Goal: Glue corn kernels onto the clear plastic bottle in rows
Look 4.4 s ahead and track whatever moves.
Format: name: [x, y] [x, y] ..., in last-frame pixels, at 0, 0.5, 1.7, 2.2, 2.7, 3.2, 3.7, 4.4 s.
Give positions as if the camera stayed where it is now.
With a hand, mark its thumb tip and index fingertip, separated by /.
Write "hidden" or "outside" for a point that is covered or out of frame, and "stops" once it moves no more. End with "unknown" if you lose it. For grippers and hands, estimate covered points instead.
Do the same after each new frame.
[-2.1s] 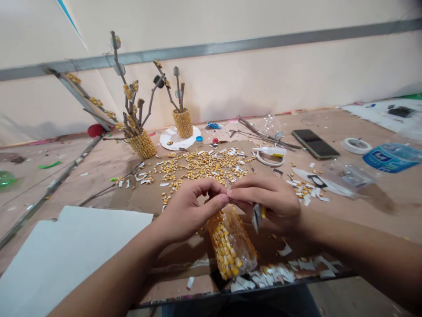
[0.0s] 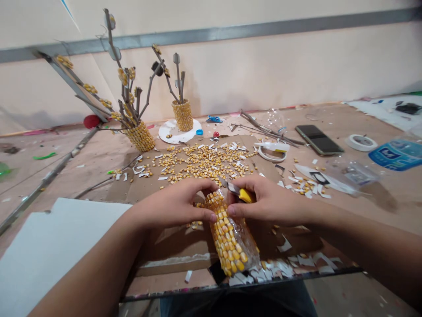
yellow utility knife: [243, 194] [245, 175] [244, 177] [244, 177] [255, 199] [257, 209] [245, 198] [240, 199]
left hand: [217, 219]/[220, 198] [186, 178]/[186, 182] [194, 178]/[194, 181] [189, 176]/[192, 178] [226, 188]/[218, 185] [230, 193]/[230, 198] [232, 186]/[224, 190] [234, 192]/[227, 197]
right hand: [227, 213]/[233, 209] [229, 183]/[237, 187] [226, 187]/[235, 190] [226, 184]/[236, 189] [235, 194]/[229, 188] [234, 196]/[231, 196] [237, 214]/[242, 203] [234, 213]/[242, 206]

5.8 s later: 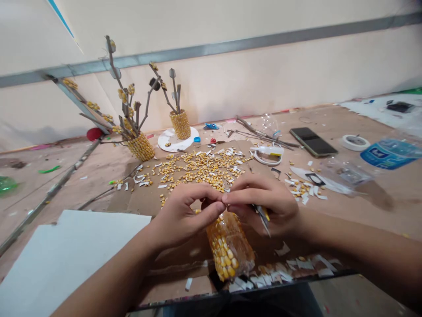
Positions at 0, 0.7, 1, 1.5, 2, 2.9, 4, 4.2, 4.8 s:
yellow utility knife: [262, 215] [248, 209] [248, 200] [246, 201] [245, 203] [244, 205] [240, 174] stops
left hand: [226, 206]/[226, 213] [210, 229]/[213, 204] [213, 229]/[215, 206] [216, 229]/[217, 205] [217, 228]/[217, 206] [216, 228]/[216, 204] [195, 182]/[198, 182] [200, 185]/[205, 184] [198, 186]/[204, 185]
right hand: [235, 208]/[226, 207] [233, 219]/[244, 225] [231, 218]/[235, 223] [230, 220]/[239, 221] [229, 220]/[241, 220] [231, 221]/[237, 223] [239, 178]/[240, 178] stops

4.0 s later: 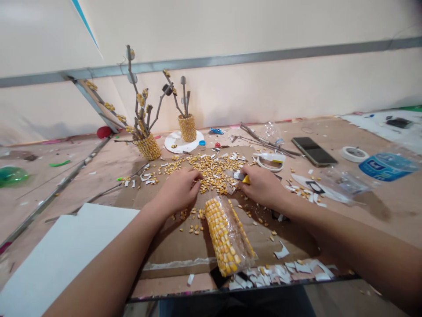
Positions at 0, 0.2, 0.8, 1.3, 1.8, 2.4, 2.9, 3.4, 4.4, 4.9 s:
yellow utility knife: [243, 178] [242, 178] [242, 181] [243, 181] [245, 184] [246, 209] [244, 201] [242, 204] [242, 214] [243, 214]
yellow corn kernel: hidden hidden hidden hidden hidden [228, 194] [227, 194] [229, 198] [231, 209] [231, 211]
left hand: [200, 182]/[202, 183] [204, 186]/[209, 185] [202, 186]/[208, 187] [201, 187]/[205, 190] [213, 180]/[212, 183] [227, 196]/[230, 199] [232, 197]/[228, 199] [233, 201]/[230, 205] [229, 214]/[232, 218] [231, 217]/[230, 220]
right hand: [241, 182]/[242, 181] [241, 182]/[242, 182] [242, 185]/[242, 183] [243, 186]/[244, 185] [239, 187]/[239, 185] [237, 202]/[230, 199] [239, 216]/[242, 205] [236, 218]/[241, 207] [234, 231]/[245, 211] [237, 233]/[246, 211]

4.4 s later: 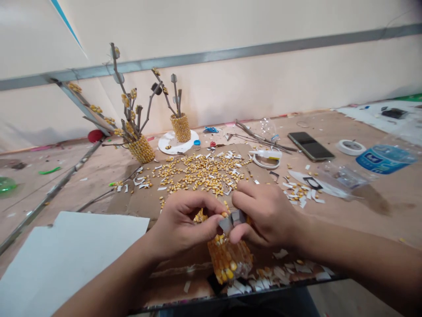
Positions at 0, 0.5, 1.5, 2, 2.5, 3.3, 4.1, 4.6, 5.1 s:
clear plastic bottle partly covered in corn kernels: [228, 248] [228, 248] [228, 248] [226, 240] [227, 241] [229, 240] [226, 239] stops
yellow utility knife: [237, 218] [238, 219] [260, 218] [244, 206] [246, 211] [243, 204] [248, 168] [217, 164] [217, 168]
left hand: [223, 220]/[225, 224] [225, 223]/[224, 227] [227, 208]/[226, 213] [208, 225]/[213, 198] [211, 230]/[214, 207] [213, 229]/[216, 208] [207, 228]/[215, 201] [188, 186]/[191, 182] [167, 185]/[170, 188]
right hand: [227, 239]/[240, 214] [230, 242]/[242, 214] [234, 212]/[223, 207] [231, 214]/[238, 222] [232, 225]/[234, 232] [231, 228]/[236, 221] [235, 173]/[242, 179] [219, 171]/[219, 171] [216, 174]/[217, 176]

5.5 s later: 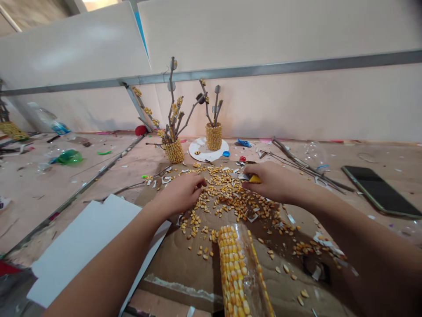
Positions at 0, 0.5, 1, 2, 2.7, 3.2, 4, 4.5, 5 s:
yellow utility knife: [251, 178] [261, 171] [260, 170] [254, 173] [250, 176] [242, 189] [248, 185] [241, 190] [235, 199]
left hand: [200, 190]/[205, 191] [194, 173]/[198, 169] [203, 179]/[204, 177] [204, 179]/[205, 179] [207, 178]/[206, 182] [228, 188]/[224, 190] [229, 190]/[227, 186] [227, 194]/[222, 192] [239, 199]/[226, 198]
right hand: [244, 184]/[247, 185] [249, 177]/[256, 180] [248, 177]/[256, 178] [242, 178]/[251, 181] [237, 181]/[245, 183] [235, 188]/[225, 187] [226, 188]/[229, 195] [225, 201]/[245, 199] [226, 210]/[240, 204]

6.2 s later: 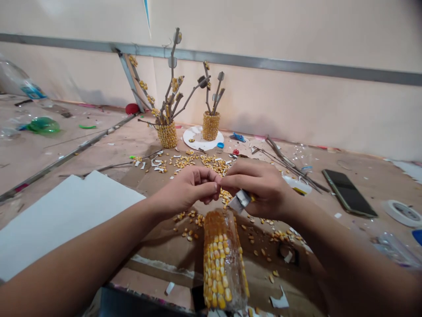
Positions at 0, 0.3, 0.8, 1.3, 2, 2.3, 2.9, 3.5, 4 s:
clear plastic bottle partly covered in corn kernels: [224, 259] [224, 260] [220, 244] [219, 240] [218, 242] [219, 241] stops
yellow utility knife: [243, 199] [254, 208] [245, 226] [239, 212] [234, 212] [235, 213] [266, 160] [248, 177] [334, 148]
left hand: [226, 189]/[220, 191] [211, 225]/[221, 199] [195, 235]/[196, 217] [194, 228]/[201, 217] [196, 229]/[205, 217] [198, 225]/[203, 213] [202, 223]/[208, 207] [195, 211]/[201, 202] [206, 184]/[196, 191]
right hand: [231, 192]/[220, 191] [238, 223]/[249, 230] [234, 248]/[239, 254] [228, 235]/[233, 232] [223, 241]/[231, 228] [224, 241]/[229, 229] [248, 172]/[255, 175] [248, 188]/[245, 188] [318, 160]/[328, 165]

